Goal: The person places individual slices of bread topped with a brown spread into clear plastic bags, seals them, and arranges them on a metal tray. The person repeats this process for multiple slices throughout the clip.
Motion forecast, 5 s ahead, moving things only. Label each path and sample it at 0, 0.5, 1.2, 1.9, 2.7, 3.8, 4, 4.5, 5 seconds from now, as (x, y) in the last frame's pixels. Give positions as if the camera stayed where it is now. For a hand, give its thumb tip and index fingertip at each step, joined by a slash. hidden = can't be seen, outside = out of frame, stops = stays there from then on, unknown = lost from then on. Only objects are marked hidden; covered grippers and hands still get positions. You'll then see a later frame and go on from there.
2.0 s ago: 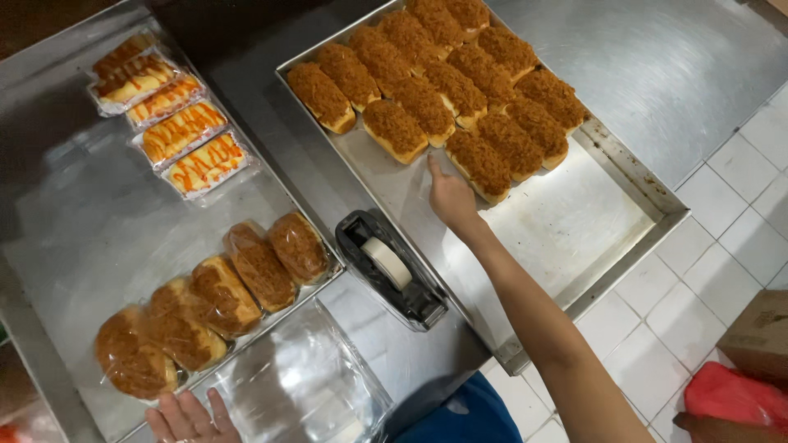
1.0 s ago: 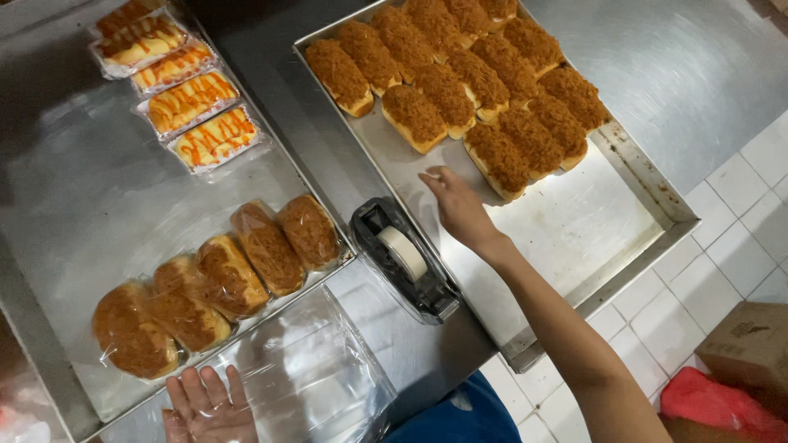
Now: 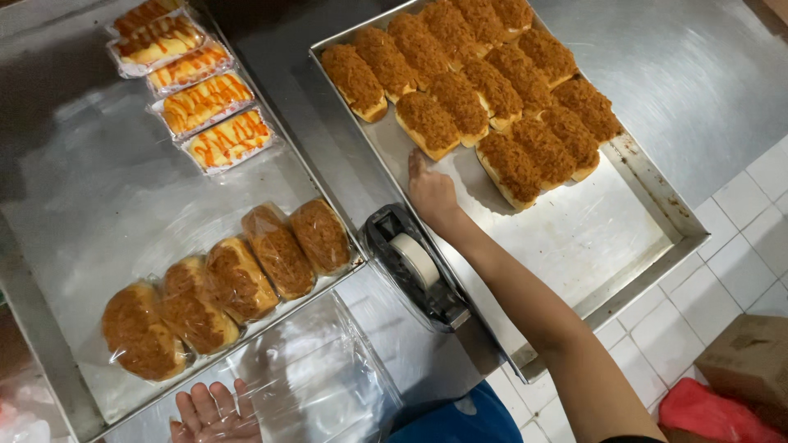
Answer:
clear plastic bag: (302, 373) (304, 373) (307, 374) (304, 374) (302, 380) (400, 395) (378, 419) (392, 440) (405, 433)
left hand: (175, 433)/(181, 403) (187, 424)/(188, 391) (193, 421)/(198, 389) (194, 430)/(193, 397) (197, 430)/(197, 399) (312, 383)/(336, 368) (324, 398)/(341, 380) (313, 425)/(348, 379) (325, 399)/(359, 364)
right hand: (421, 184)/(416, 159) (475, 210)/(447, 192) (458, 205)/(455, 206) (542, 170)/(539, 169) (481, 200)/(479, 186) (340, 438)/(330, 383) outside/(331, 422) outside/(359, 440) outside

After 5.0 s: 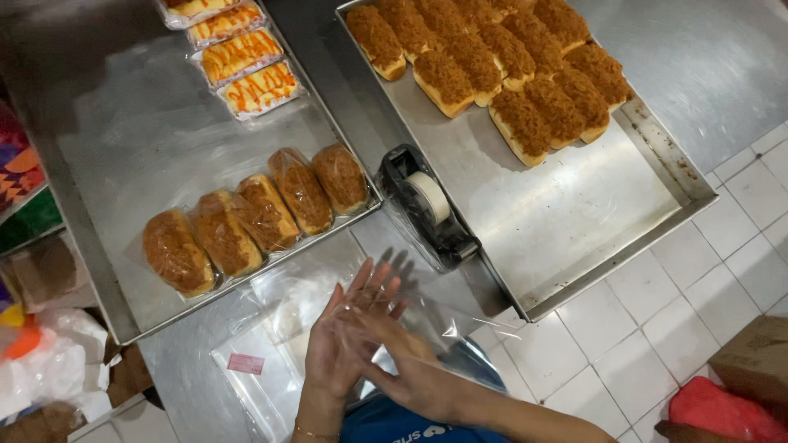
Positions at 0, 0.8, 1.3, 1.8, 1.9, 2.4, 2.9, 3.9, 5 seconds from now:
bread roll with brown floss topping: (520, 127) (520, 127) (522, 129) (534, 158) (539, 171) (535, 217) (479, 231) (398, 269) (366, 230)
clear plastic bag: (412, 322) (417, 317) (319, 260) (305, 230) (315, 223) (362, 213) (404, 217) (399, 266) (366, 233)
left hand: (341, 292)/(373, 268) (345, 280)/(364, 249) (295, 282)/(297, 253) (302, 261)/(309, 225) (308, 252)/(317, 215) (330, 242)/(338, 208) (357, 228)/(366, 204) (387, 312)/(338, 263) (349, 278)/(319, 245)
right hand: (360, 365)/(352, 327) (388, 342)/(379, 311) (523, 170)/(569, 149) (538, 195)/(561, 182) (547, 206)/(566, 194) (567, 260)/(561, 210) (525, 266)/(516, 228) (452, 310)/(430, 259) (425, 292)/(383, 285)

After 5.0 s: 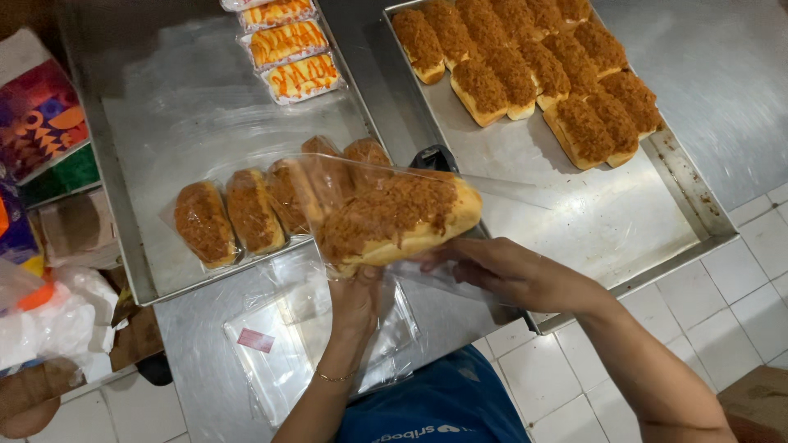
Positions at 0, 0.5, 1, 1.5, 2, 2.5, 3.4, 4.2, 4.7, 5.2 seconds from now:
bread roll with brown floss topping: (398, 220) (363, 206) (386, 265) (368, 282) (360, 290) (353, 296) (367, 317) (333, 303) (346, 304) (297, 246)
clear plastic bag: (400, 221) (363, 208) (390, 252) (365, 273) (358, 280) (352, 288) (363, 307) (337, 295) (343, 304) (301, 243)
left hand: (375, 265)/(347, 231) (359, 258)/(318, 233) (352, 304)/(355, 310) (340, 367)/(331, 293) (337, 333)/(342, 306) (343, 338)/(381, 318) (352, 333)/(394, 307) (329, 287)/(386, 300) (346, 290)/(391, 314) (343, 288)/(320, 241)
right hand: (460, 279)/(419, 269) (526, 279)/(541, 272) (412, 353)/(437, 278) (422, 319)/(404, 264) (413, 300)/(392, 272) (410, 308)/(385, 291) (361, 218)/(360, 215) (372, 304)/(341, 295) (375, 311)/(399, 290) (339, 268)/(354, 267)

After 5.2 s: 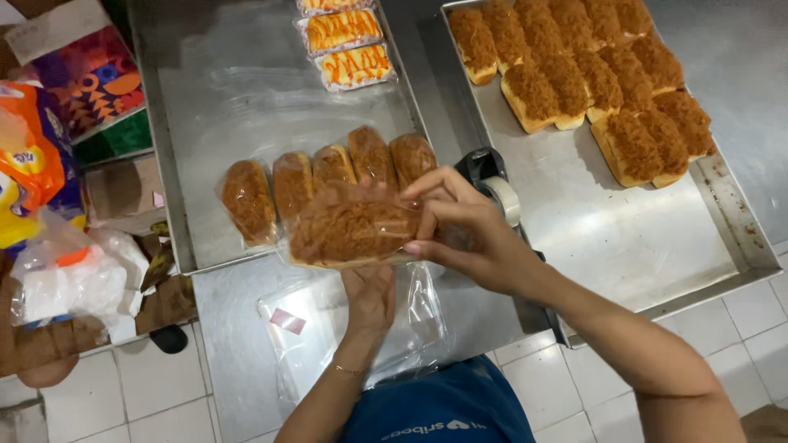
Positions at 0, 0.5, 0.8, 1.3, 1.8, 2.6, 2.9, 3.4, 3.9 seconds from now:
bread roll with brown floss topping: (359, 233) (357, 239) (355, 245) (375, 242) (393, 240) (390, 239) (390, 237) (387, 236) (411, 257)
clear plastic bag: (363, 230) (368, 237) (366, 244) (386, 240) (405, 237) (401, 235) (402, 233) (399, 232) (415, 251)
left hand: (395, 279)/(371, 230) (371, 269)/(347, 234) (364, 267)/(341, 232) (379, 269)/(359, 238) (409, 265)/(380, 238) (401, 259)/(373, 236) (401, 255)/(374, 230) (400, 256)/(364, 224) (431, 281)/(394, 248)
right hand: (412, 258)/(425, 259) (566, 228)/(556, 225) (531, 254)/(528, 255) (532, 287)/(537, 287) (546, 284)/(545, 270) (542, 293)/(547, 272) (570, 272)/(577, 238) (546, 296)/(542, 269) (475, 295)/(494, 267)

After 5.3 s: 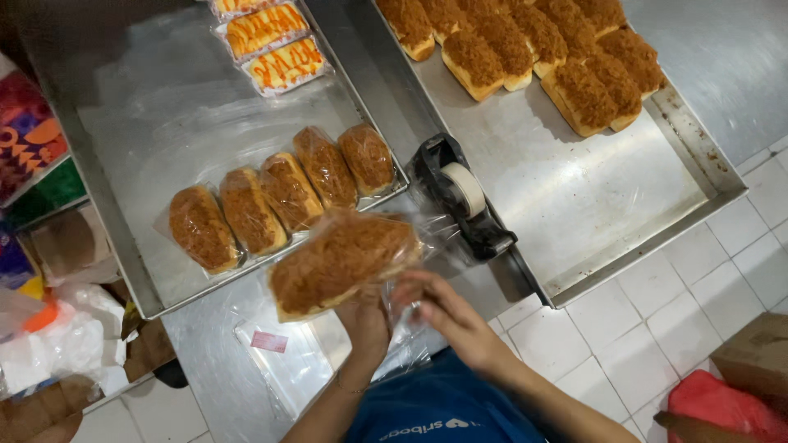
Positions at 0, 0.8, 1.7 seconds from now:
bread roll with brown floss topping: (345, 263) (387, 311) (391, 315)
clear plastic bag: (352, 258) (387, 308) (398, 307)
left hand: (376, 290)/(366, 273) (384, 266)/(383, 266) (415, 271)/(399, 247)
right hand: (426, 304)/(403, 281) (397, 268)/(393, 268) (411, 282)/(411, 288)

